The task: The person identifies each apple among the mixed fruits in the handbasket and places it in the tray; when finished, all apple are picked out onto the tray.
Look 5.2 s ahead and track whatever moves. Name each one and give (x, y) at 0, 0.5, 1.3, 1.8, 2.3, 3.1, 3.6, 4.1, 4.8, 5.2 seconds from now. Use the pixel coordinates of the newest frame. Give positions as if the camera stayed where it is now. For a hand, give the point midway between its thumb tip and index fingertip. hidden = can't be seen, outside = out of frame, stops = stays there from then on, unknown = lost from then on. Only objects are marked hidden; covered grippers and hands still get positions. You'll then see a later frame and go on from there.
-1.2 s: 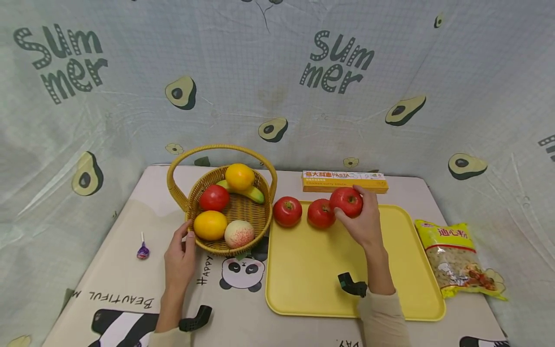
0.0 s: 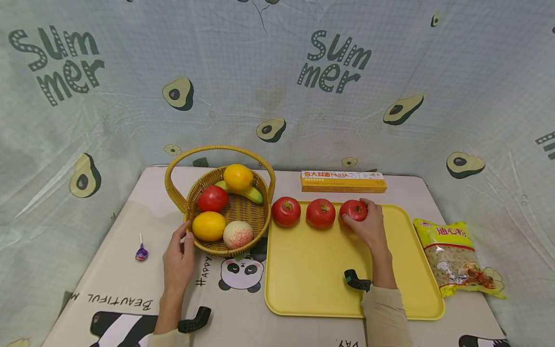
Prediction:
right hand: (350, 207) (351, 207) (353, 195) (342, 189) (316, 185) (267, 188) (246, 191) (226, 190) (211, 192) (208, 192)

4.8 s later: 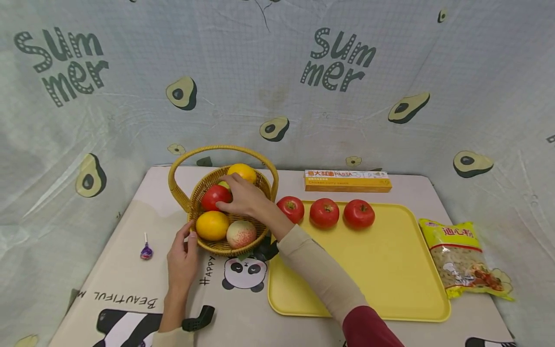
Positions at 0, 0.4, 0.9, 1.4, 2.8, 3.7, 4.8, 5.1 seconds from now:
red apple: (217, 199) (215, 199) (213, 198) (215, 198) (211, 196) (216, 194) (252, 204) (273, 204)
right hand: (215, 191) (212, 192) (206, 194) (208, 194) (203, 194) (210, 191) (247, 204) (267, 205)

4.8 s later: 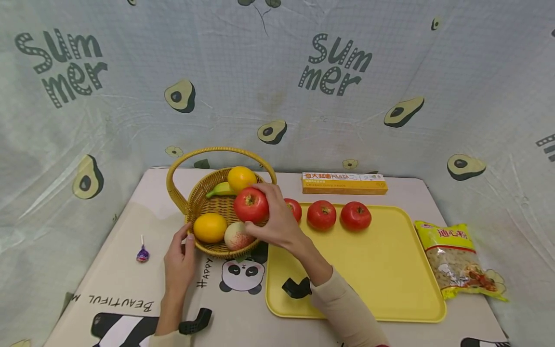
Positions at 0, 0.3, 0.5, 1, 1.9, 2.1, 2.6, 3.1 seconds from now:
red apple: (251, 205) (271, 206) (287, 206) (318, 207) (364, 199) (374, 200) (390, 208) hidden
right hand: (245, 205) (265, 207) (281, 206) (311, 205) (362, 196) (372, 196) (388, 203) unknown

